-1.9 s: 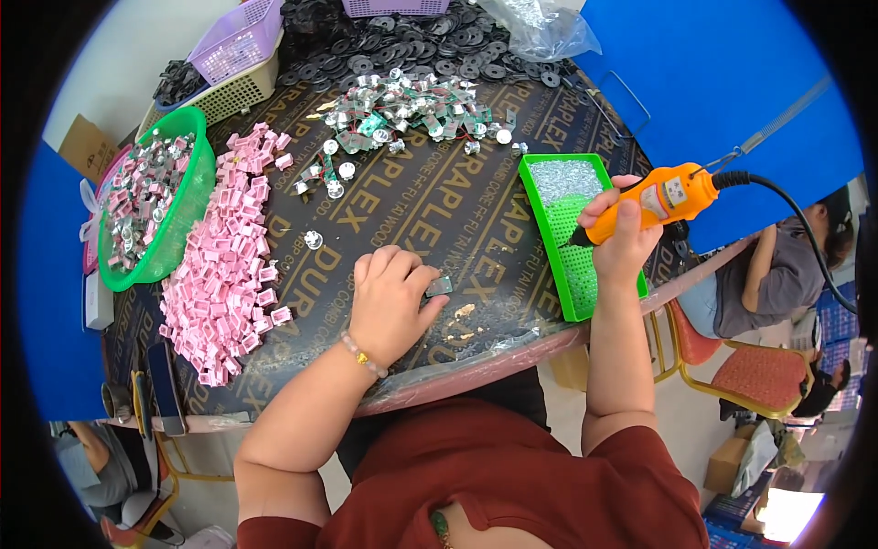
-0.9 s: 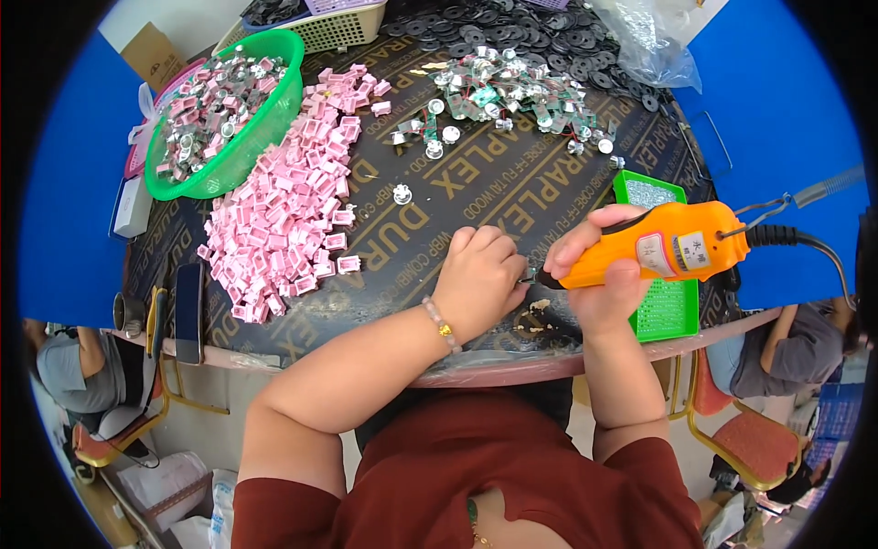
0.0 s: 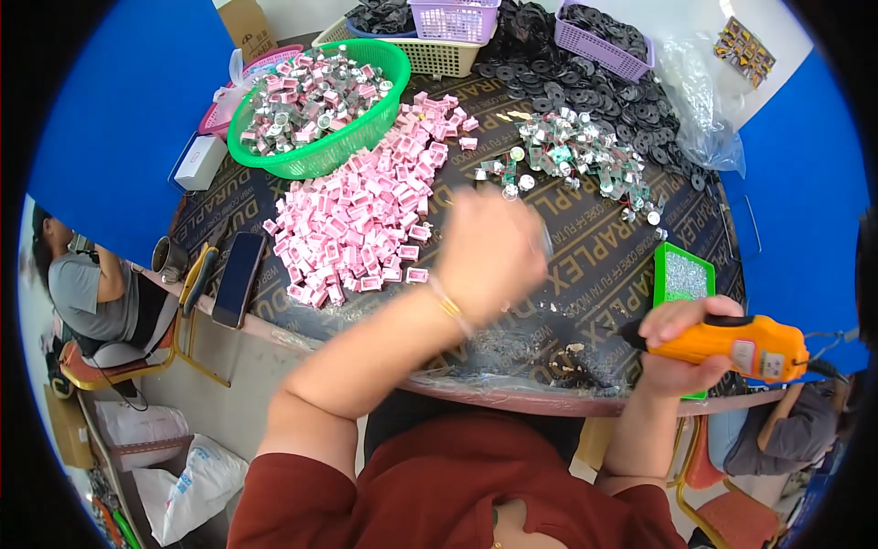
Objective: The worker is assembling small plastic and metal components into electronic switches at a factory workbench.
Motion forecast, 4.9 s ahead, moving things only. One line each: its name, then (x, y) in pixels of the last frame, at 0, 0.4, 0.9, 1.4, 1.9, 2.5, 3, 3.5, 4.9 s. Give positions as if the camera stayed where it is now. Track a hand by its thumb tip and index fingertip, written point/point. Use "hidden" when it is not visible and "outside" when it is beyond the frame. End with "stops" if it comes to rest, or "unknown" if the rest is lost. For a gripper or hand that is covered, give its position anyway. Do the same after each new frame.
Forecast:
orange electric screwdriver: (727, 346) (738, 360) (737, 358) (737, 365) (746, 363) (756, 316) (743, 301) (746, 303) hidden
pink plastic housing: hidden hidden (519, 266) (537, 286) (553, 306) (553, 306) (553, 306) (556, 307) (546, 306)
green circuit board with wired reflector: (491, 169) (491, 169) (491, 169) (491, 169) (504, 183) (526, 207) (536, 287) (547, 303) (555, 307)
left hand: (525, 239)/(517, 235) (432, 188)/(429, 175) (518, 269)/(528, 253) (551, 315)/(559, 309) (508, 166)/(498, 159) (522, 207)/(523, 187) (542, 304)/(542, 281) (542, 312)/(551, 297) (544, 316)/(552, 301)
right hand: (727, 375)/(709, 297) (741, 375)/(736, 317) (739, 376)/(731, 322) (737, 378)/(731, 329) (744, 377)/(738, 325) (741, 304)/(739, 287) (727, 289)/(727, 275) (733, 295)/(729, 275) unknown

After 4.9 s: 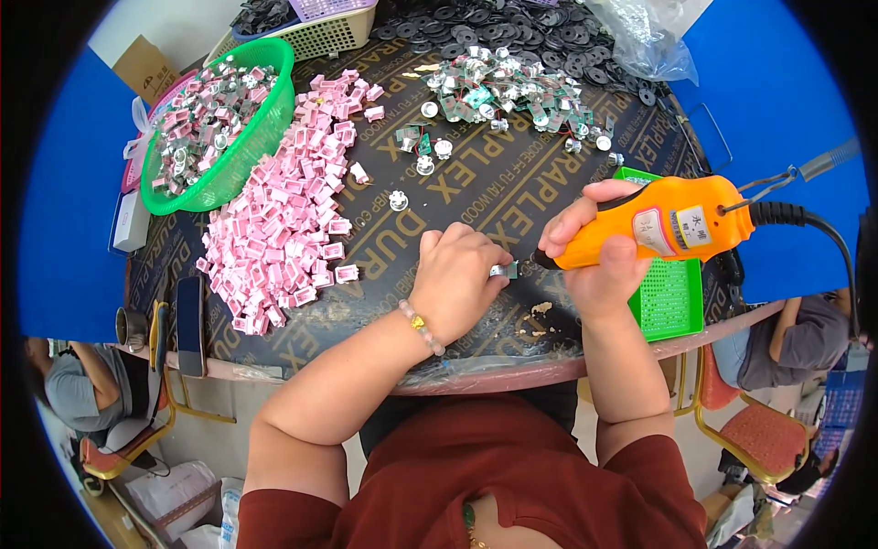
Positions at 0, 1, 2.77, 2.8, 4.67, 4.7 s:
orange electric screwdriver: hidden (630, 208) (722, 270) (704, 266) (621, 240) (624, 236)
left hand: (499, 283)/(504, 264) (500, 279)/(500, 264) (515, 286)/(525, 258) (517, 286)/(526, 260) (517, 274)/(510, 263) (517, 275)/(511, 264)

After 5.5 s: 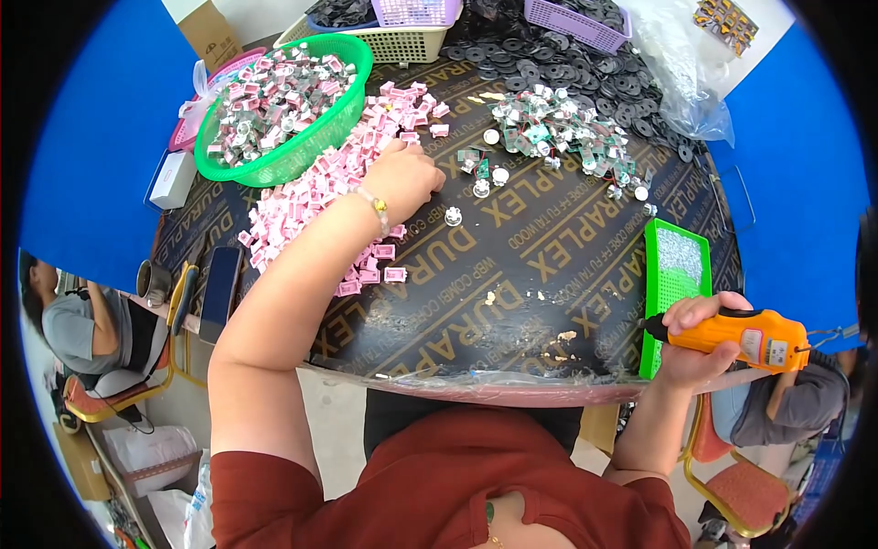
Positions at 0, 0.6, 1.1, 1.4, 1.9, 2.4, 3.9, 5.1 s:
orange electric screwdriver: (734, 336) (733, 339) (741, 348) (744, 344) (746, 353) (736, 341) (761, 324) (765, 350)
pink plastic housing: (484, 247) (529, 297) (525, 296) (525, 296) (525, 296) (525, 296) (528, 297) hidden
green circuit board with wired reflector: (483, 169) (483, 169) (523, 149) (509, 236) (510, 241) (510, 241) (508, 284) (521, 301)
small round silver reflector: (453, 215) (453, 215) (453, 215) (469, 226) hidden hidden hidden hidden
left hand: (421, 197)/(433, 187) (525, 287)/(523, 280) (509, 154)/(507, 142) (471, 240)/(488, 219) (455, 45)/(450, 31) (503, 193)/(493, 179) (508, 290)/(512, 276) (518, 313)/(524, 295)
right hand: (738, 356)/(728, 286) (731, 360)/(718, 298) (741, 368)/(729, 308) (742, 360)/(730, 304) (743, 362)/(735, 312) (734, 356)/(727, 305) (753, 317)/(748, 292) (763, 351)/(758, 309)

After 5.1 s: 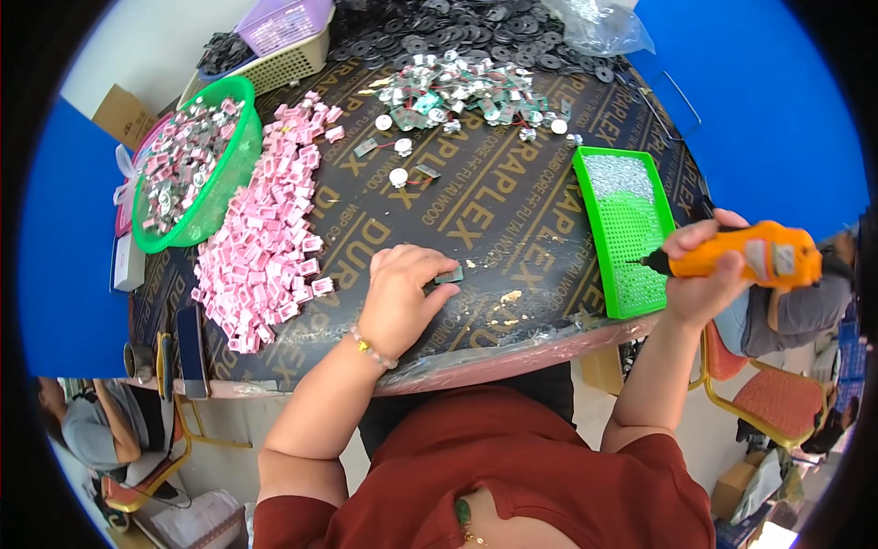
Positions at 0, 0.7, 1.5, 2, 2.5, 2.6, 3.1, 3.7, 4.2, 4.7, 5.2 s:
orange electric screwdriver: (741, 255) (578, 197) (544, 201) (543, 209) (585, 243) (587, 242) (578, 222) (552, 206) (542, 194) (720, 246) (716, 256)
green circuit board with wired reflector: (449, 276) (446, 275) (453, 274) (453, 274) (452, 275) (452, 275) (452, 276) (457, 276) (462, 275) (469, 277) (468, 277)
right hand: (737, 258)/(719, 210) (528, 232)/(503, 172) (506, 231)/(486, 178) (499, 242)/(483, 189) (599, 303)/(534, 209) (601, 306)/(534, 211) (583, 262)/(529, 192) (524, 237)/(495, 190) (501, 235)/(479, 191) (700, 246)/(692, 216) (696, 256)/(689, 224)

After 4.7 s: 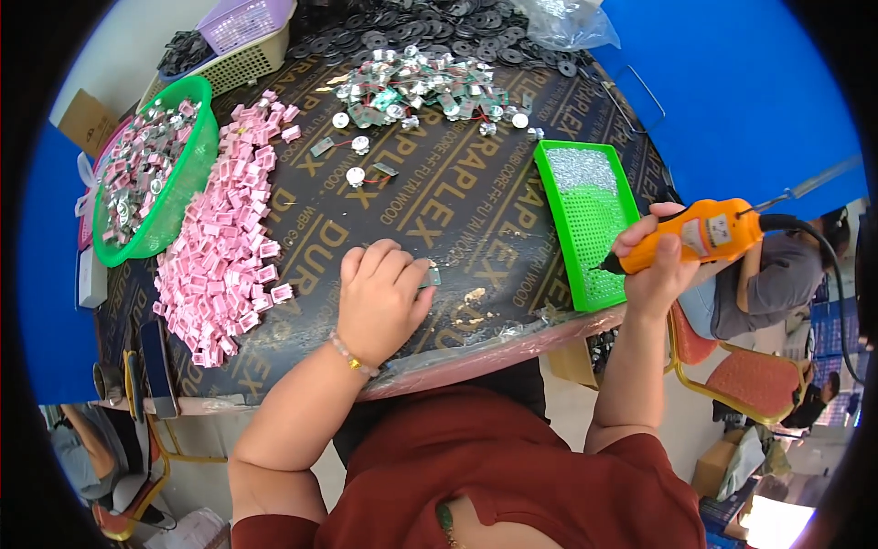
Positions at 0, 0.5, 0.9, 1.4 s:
orange electric screwdriver: (690, 236) (686, 245) (718, 277) (527, 232)
right hand: (670, 236)/(660, 206) (666, 247)/(657, 214) (726, 307)/(693, 223) (478, 279)/(453, 212)

